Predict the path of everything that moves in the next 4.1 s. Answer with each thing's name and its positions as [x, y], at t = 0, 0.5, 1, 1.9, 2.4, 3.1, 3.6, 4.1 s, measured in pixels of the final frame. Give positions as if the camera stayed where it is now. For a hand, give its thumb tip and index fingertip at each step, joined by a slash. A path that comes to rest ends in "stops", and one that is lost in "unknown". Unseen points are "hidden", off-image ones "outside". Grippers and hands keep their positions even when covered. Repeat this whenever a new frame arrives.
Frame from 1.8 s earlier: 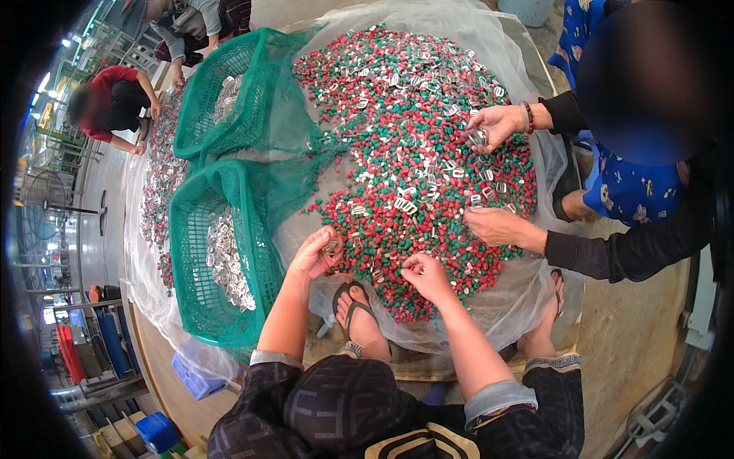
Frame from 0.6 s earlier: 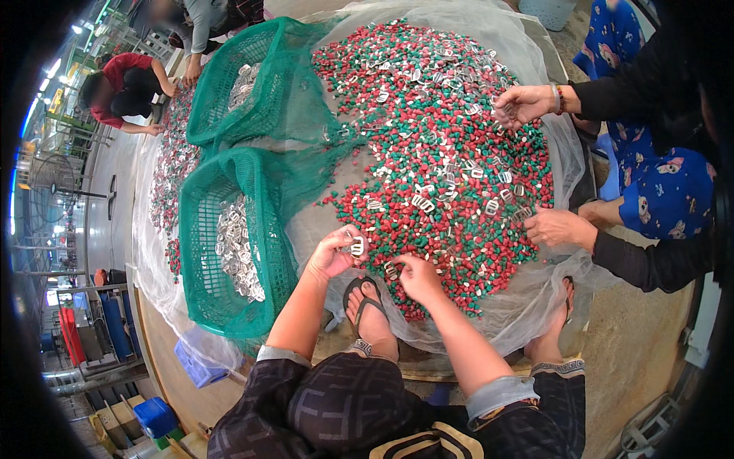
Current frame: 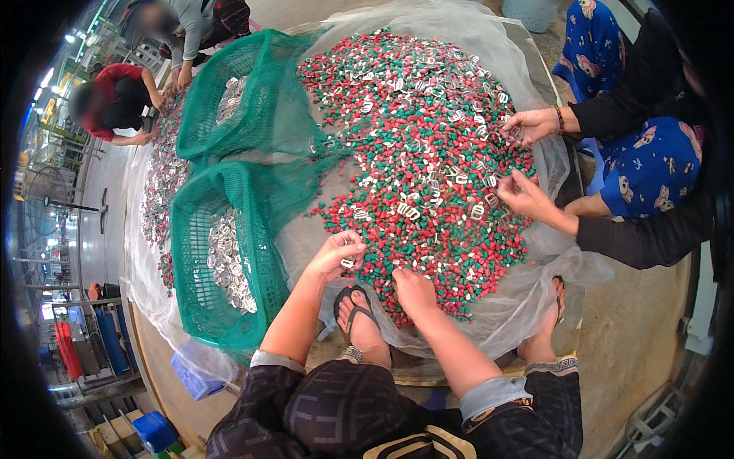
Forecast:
handful of silver metal buckles: [349, 263] [400, 207] [396, 219] [405, 230] [413, 234] [416, 235] [401, 233] [426, 257]
left hand: [362, 246]/[358, 246] [404, 215]/[395, 205] [410, 231]/[401, 226] [406, 241]/[403, 232] [410, 241]/[414, 222] [414, 242]/[416, 227] [418, 243]/[413, 231] [424, 254]/[428, 243]
right hand: [400, 283]/[399, 278] [430, 263]/[424, 253] [447, 250]/[450, 256] [452, 249]/[451, 250] [447, 248]/[443, 252] [461, 243]/[451, 248] [492, 250]/[481, 254] [441, 244]/[429, 244]

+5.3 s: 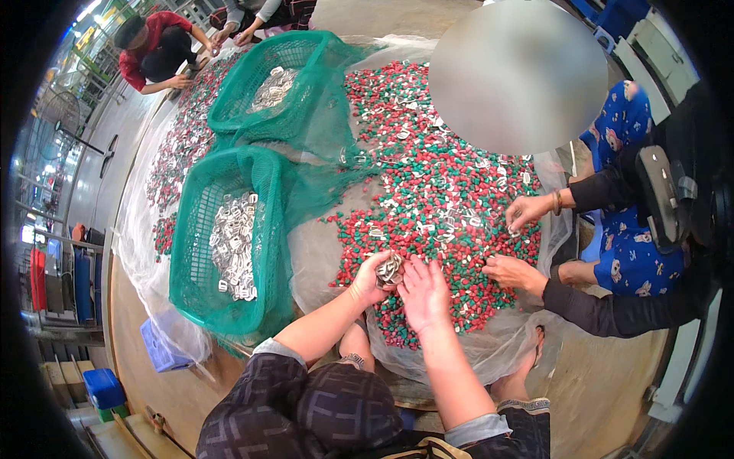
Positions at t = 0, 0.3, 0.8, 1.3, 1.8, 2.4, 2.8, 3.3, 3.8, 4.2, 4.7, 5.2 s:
handful of silver metal buckles: [389, 271] [302, 236] hidden hidden hidden hidden hidden hidden hidden hidden hidden hidden
handful of silver metal buckles: hidden hidden hidden hidden hidden [455, 288] [461, 281] [458, 281] [455, 282] [440, 291] [444, 291] [447, 291]
left hand: [386, 251]/[398, 259] [283, 220]/[293, 221] [333, 209]/[332, 201] [367, 233]/[367, 229] [436, 253]/[435, 247] [409, 261]/[406, 252] [415, 258]/[410, 253] [409, 246]/[409, 236] [412, 254]/[409, 245] [416, 258]/[417, 252] [381, 239]/[378, 221] [385, 242]/[378, 227]
right hand: [435, 262]/[413, 257] [465, 266]/[460, 264] [439, 293]/[442, 280] [446, 293]/[446, 289] [464, 285]/[465, 287] [458, 285]/[461, 285] [463, 282]/[461, 278] [452, 284]/[462, 274] [459, 275]/[459, 281] [449, 275]/[441, 280] [453, 274]/[449, 278] [456, 275]/[454, 284]

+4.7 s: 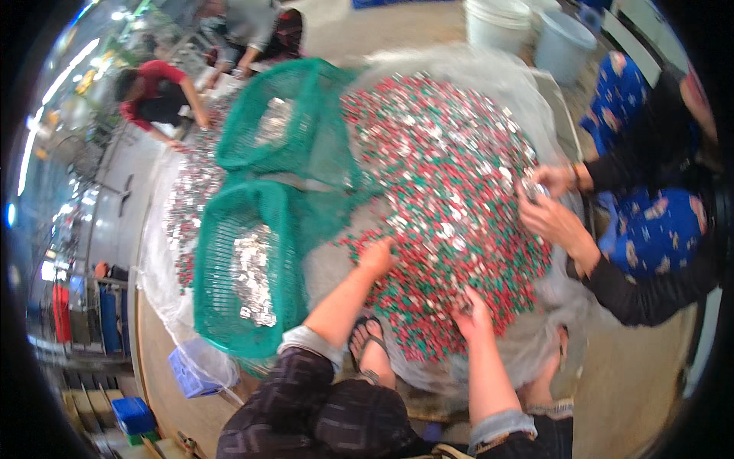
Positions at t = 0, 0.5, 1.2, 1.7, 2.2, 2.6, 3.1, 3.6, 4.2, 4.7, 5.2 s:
handful of silver metal buckles: [463, 304] [467, 304] [464, 307] [462, 307] [460, 304] [464, 314] [476, 313] [474, 314] [484, 312] [494, 311] [492, 312]
left hand: [399, 259]/[394, 241] [403, 261]/[394, 247] [399, 264]/[395, 257] [425, 288]/[410, 279] [451, 317]/[444, 304] [458, 327]/[456, 312] [429, 285]/[430, 279] [435, 251]/[436, 240] [430, 245]/[427, 233] [439, 256]/[443, 242] [436, 252]/[437, 250]
right hand: [471, 287]/[468, 291] [475, 287]/[473, 296] [471, 288]/[468, 296] [469, 288]/[461, 297] [471, 290]/[463, 296] [468, 292]/[462, 297] [486, 289]/[480, 301] [483, 290]/[478, 301] [498, 291]/[493, 298] stops

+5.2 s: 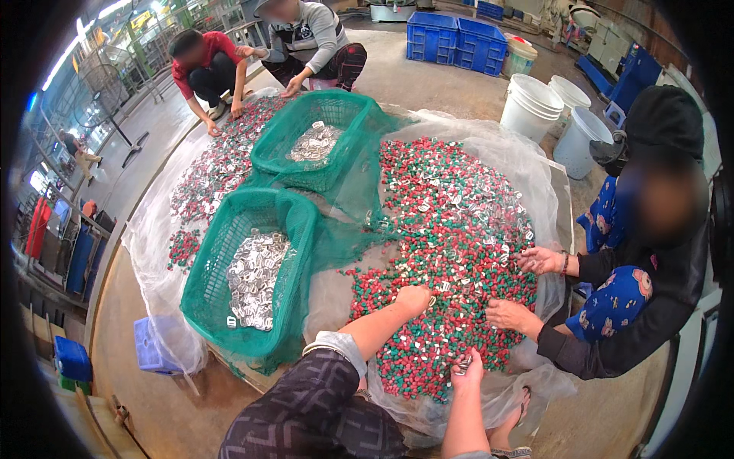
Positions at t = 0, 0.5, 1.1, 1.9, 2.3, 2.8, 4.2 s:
silver metal buckle: hidden hidden [413, 290] [149, 206] [372, 261] hidden hidden
left hand: [424, 302]/[424, 301] [426, 298]/[422, 300] [411, 295]/[412, 290] [138, 208]/[147, 209] [368, 266]/[364, 262] [384, 353]/[384, 347] [349, 184]/[342, 183]

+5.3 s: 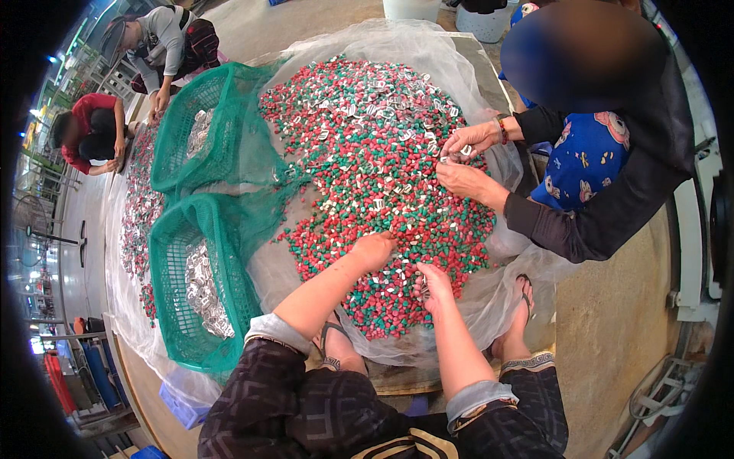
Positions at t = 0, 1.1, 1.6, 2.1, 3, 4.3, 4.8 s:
handful of silver metal buckles: [422, 288] [411, 272] [410, 287] [416, 281] [414, 278] [439, 276] [446, 278]
left hand: [388, 257]/[391, 248] [339, 253]/[343, 240] [397, 281]/[405, 268] [361, 275]/[367, 249] [374, 275]/[374, 265] [380, 284]/[389, 263] [403, 326]/[417, 311]
right hand: [419, 263]/[416, 268] [410, 255]/[407, 261] [409, 270]/[402, 262] [421, 257]/[416, 266] [432, 253]/[404, 255] [443, 253]/[440, 259] [452, 256]/[451, 260]

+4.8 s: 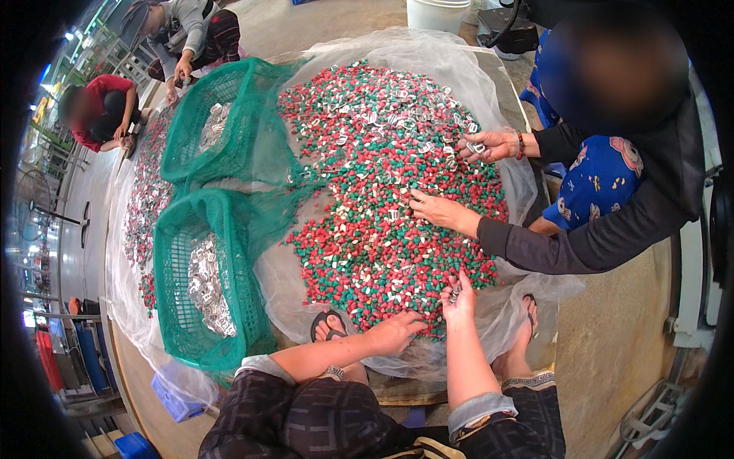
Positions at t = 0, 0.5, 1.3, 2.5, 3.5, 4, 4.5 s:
handful of silver metal buckles: [453, 293] [457, 292] [424, 280] [264, 280] hidden hidden hidden
left hand: [408, 338]/[423, 324] [388, 311]/[402, 291] [400, 285]/[405, 270] [228, 263]/[239, 259] [320, 297]/[312, 286] [243, 266]/[234, 243] [362, 276]/[368, 267]
right hand: [461, 271]/[459, 275] [468, 271]/[464, 276] [425, 252]/[421, 265] [279, 317]/[285, 282] [290, 375]/[298, 375] [410, 322]/[401, 300] [440, 303]/[449, 290]

